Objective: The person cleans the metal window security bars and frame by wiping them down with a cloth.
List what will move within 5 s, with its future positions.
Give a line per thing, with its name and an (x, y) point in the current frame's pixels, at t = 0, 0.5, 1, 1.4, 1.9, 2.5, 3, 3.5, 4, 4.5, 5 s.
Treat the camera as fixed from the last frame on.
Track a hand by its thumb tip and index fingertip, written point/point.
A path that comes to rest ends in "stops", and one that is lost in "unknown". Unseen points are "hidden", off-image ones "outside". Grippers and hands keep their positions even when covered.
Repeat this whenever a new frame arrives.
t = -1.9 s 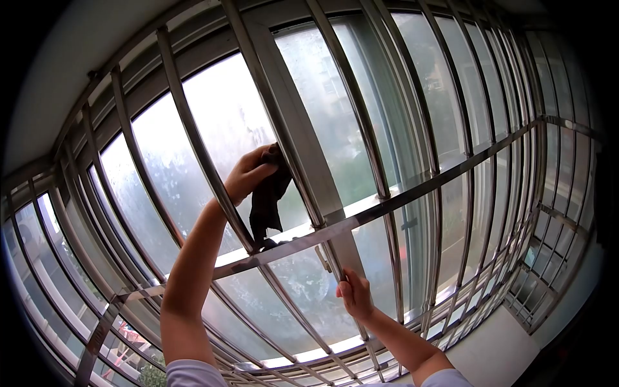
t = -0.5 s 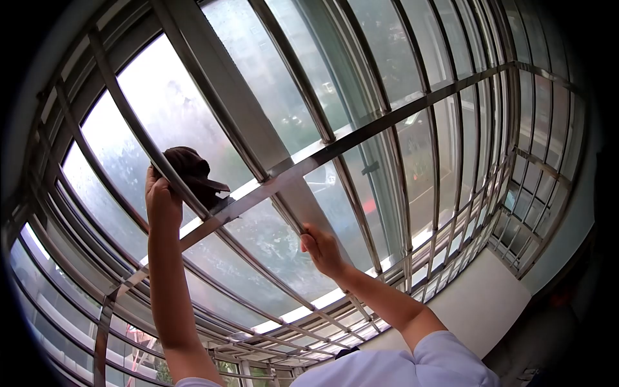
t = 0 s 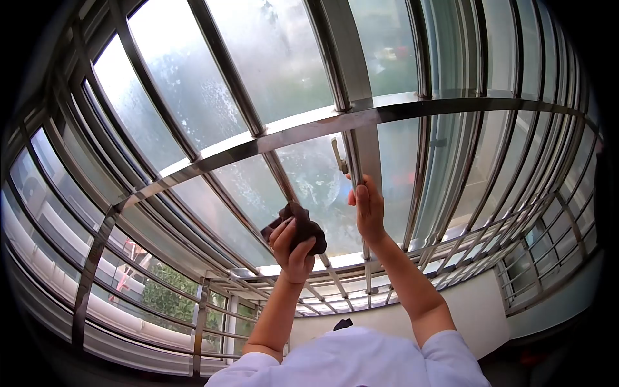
dark brown cloth: (301, 227) (298, 185) (306, 190) (327, 214) (340, 212) (325, 194) (264, 176) (340, 196) (322, 184) (334, 170) (320, 166)
left hand: (301, 236)/(301, 233) (315, 189)/(321, 178) (314, 199)/(319, 190) (330, 220)/(338, 215) (342, 220)/(353, 213) (327, 199)/(334, 186) (275, 176)/(258, 168) (337, 204)/(351, 196) (325, 189)/(334, 178) (333, 164)/(334, 140) (321, 152)/(316, 142)

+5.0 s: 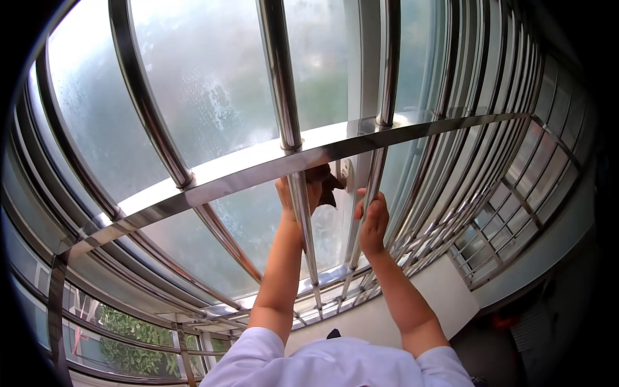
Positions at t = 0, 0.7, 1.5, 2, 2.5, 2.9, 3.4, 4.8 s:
dark brown cloth: (321, 183) (340, 186) (332, 181) (343, 191) (324, 187) (342, 190) (339, 183) (344, 185)
left hand: (319, 167)/(317, 156) (340, 190)/(346, 176) (334, 178)/(327, 151) (340, 193)/(353, 175) (317, 179)/(315, 164) (345, 186)/(348, 170) (333, 180)/(341, 160) (337, 180)/(342, 160)
right hand: (378, 202)/(360, 194) (377, 200)/(361, 193) (376, 201)/(360, 194) (375, 201)/(361, 195) (353, 199)/(364, 193) stops

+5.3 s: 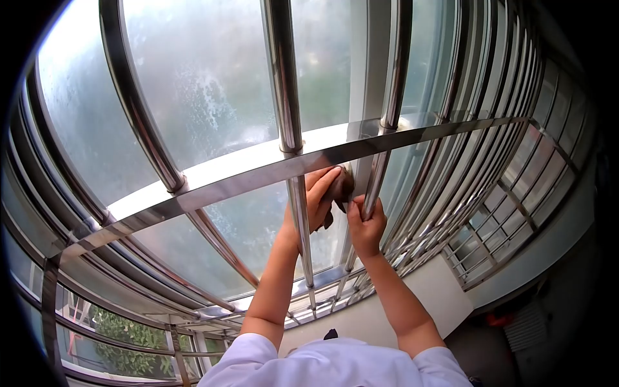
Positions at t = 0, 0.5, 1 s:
dark brown cloth: (337, 191) (326, 222) (325, 225)
left hand: (331, 191)/(334, 171) (323, 213)/(323, 200) (327, 219)/(339, 194)

